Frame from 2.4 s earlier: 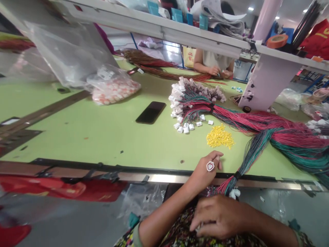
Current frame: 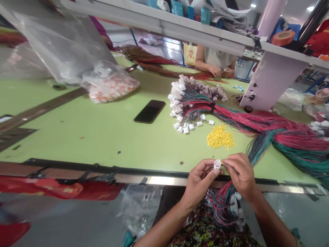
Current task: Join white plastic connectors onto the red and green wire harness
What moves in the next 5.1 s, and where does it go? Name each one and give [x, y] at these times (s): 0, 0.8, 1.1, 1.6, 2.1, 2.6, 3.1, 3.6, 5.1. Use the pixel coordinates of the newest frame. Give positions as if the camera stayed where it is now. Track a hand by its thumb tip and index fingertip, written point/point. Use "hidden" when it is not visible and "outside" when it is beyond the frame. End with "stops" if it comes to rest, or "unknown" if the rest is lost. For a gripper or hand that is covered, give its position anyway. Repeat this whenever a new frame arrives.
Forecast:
red and green wire bundle with white connectors: [222, 199] [222, 202] [223, 202] [223, 203] [223, 202] [224, 199] [223, 202] [229, 206] hidden
left hand: [219, 170]/[218, 165] [218, 174]/[221, 167] [219, 174]/[221, 168] [219, 175]/[222, 169] [220, 174]/[222, 169] [210, 171]/[211, 160] [184, 203]/[191, 193] [227, 210]/[233, 203] [209, 161]/[211, 159]
right hand: [227, 164]/[222, 162] [228, 171]/[221, 169] [228, 172]/[222, 171] [227, 172]/[221, 172] [224, 170]/[223, 170] [238, 164]/[235, 162] [237, 200]/[230, 200] [244, 201]/[235, 198] unknown

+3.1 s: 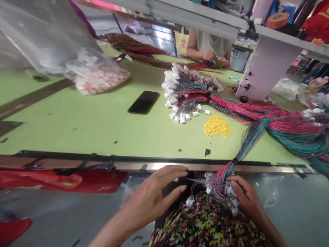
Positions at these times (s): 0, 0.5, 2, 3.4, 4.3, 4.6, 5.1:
red and green wire bundle with white connectors: [220, 183] [226, 185] hidden hidden hidden hidden hidden
red and green wire bundle with white connectors: hidden hidden hidden [181, 90] [189, 137] [183, 136] [180, 139]
left hand: [184, 184]/[190, 175] [224, 189]/[229, 182] [206, 147]/[209, 146] [164, 85]/[172, 82] [185, 133]/[184, 131] [181, 133]/[182, 133] [174, 155]/[174, 155]

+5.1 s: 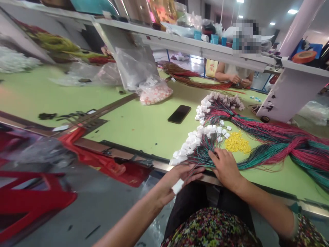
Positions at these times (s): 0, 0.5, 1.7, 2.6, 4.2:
red and green wire bundle with white connectors: [204, 150] [200, 151] [208, 152] [205, 150] [212, 151]
left hand: [198, 165]/[198, 164] [189, 178]/[198, 171] [225, 177]/[222, 152] [222, 156]/[228, 164] [227, 174]/[227, 167]
right hand: [212, 164]/[209, 152] [199, 157]/[199, 154] [214, 153]/[213, 150] [211, 180]/[206, 171] [244, 175]/[246, 174]

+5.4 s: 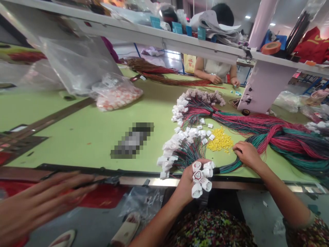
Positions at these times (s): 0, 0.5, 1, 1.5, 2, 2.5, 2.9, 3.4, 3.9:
right hand: [236, 150]/[233, 152] [234, 154]/[230, 156] [232, 157]/[230, 159] [228, 159]/[228, 161] [219, 169]/[217, 171] [216, 171]/[210, 172] [214, 171]/[211, 172] [212, 170]/[212, 170] [212, 170]/[212, 168]

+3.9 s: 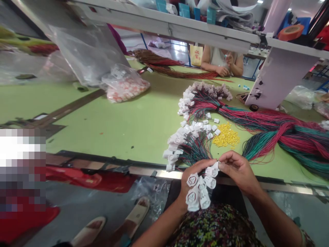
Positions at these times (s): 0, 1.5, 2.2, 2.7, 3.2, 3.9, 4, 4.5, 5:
left hand: [210, 174]/[217, 164] [217, 187]/[224, 180] [220, 172]/[219, 166] [221, 173]/[219, 166] [221, 170]/[219, 165] [215, 175]/[217, 164] [215, 175]/[217, 164] [216, 175]/[218, 165] [217, 174]/[221, 167]
right hand: [219, 166]/[219, 164] [228, 184]/[218, 187] [233, 154]/[232, 159] [232, 154]/[229, 156] [229, 154]/[228, 157] [228, 170]/[221, 169] [228, 170]/[220, 170] [224, 168]/[222, 169] [221, 172]/[218, 164]

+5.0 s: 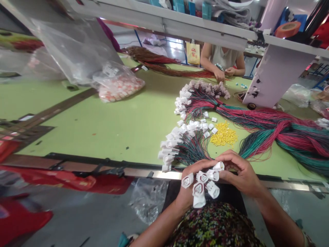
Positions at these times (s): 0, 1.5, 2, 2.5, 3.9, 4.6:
small yellow plastic insert: hidden hidden hidden [224, 156] [220, 158] [220, 165]
left hand: [215, 173]/[219, 166] [220, 184]/[222, 177] [220, 168]/[217, 166] [222, 166]/[218, 163] [216, 162]/[218, 159] [216, 166]/[218, 163]
right hand: [219, 171]/[216, 163] [223, 181]/[215, 179] [233, 148]/[234, 150] [226, 154]/[226, 155] [222, 159]/[219, 160] [224, 167]/[219, 168]

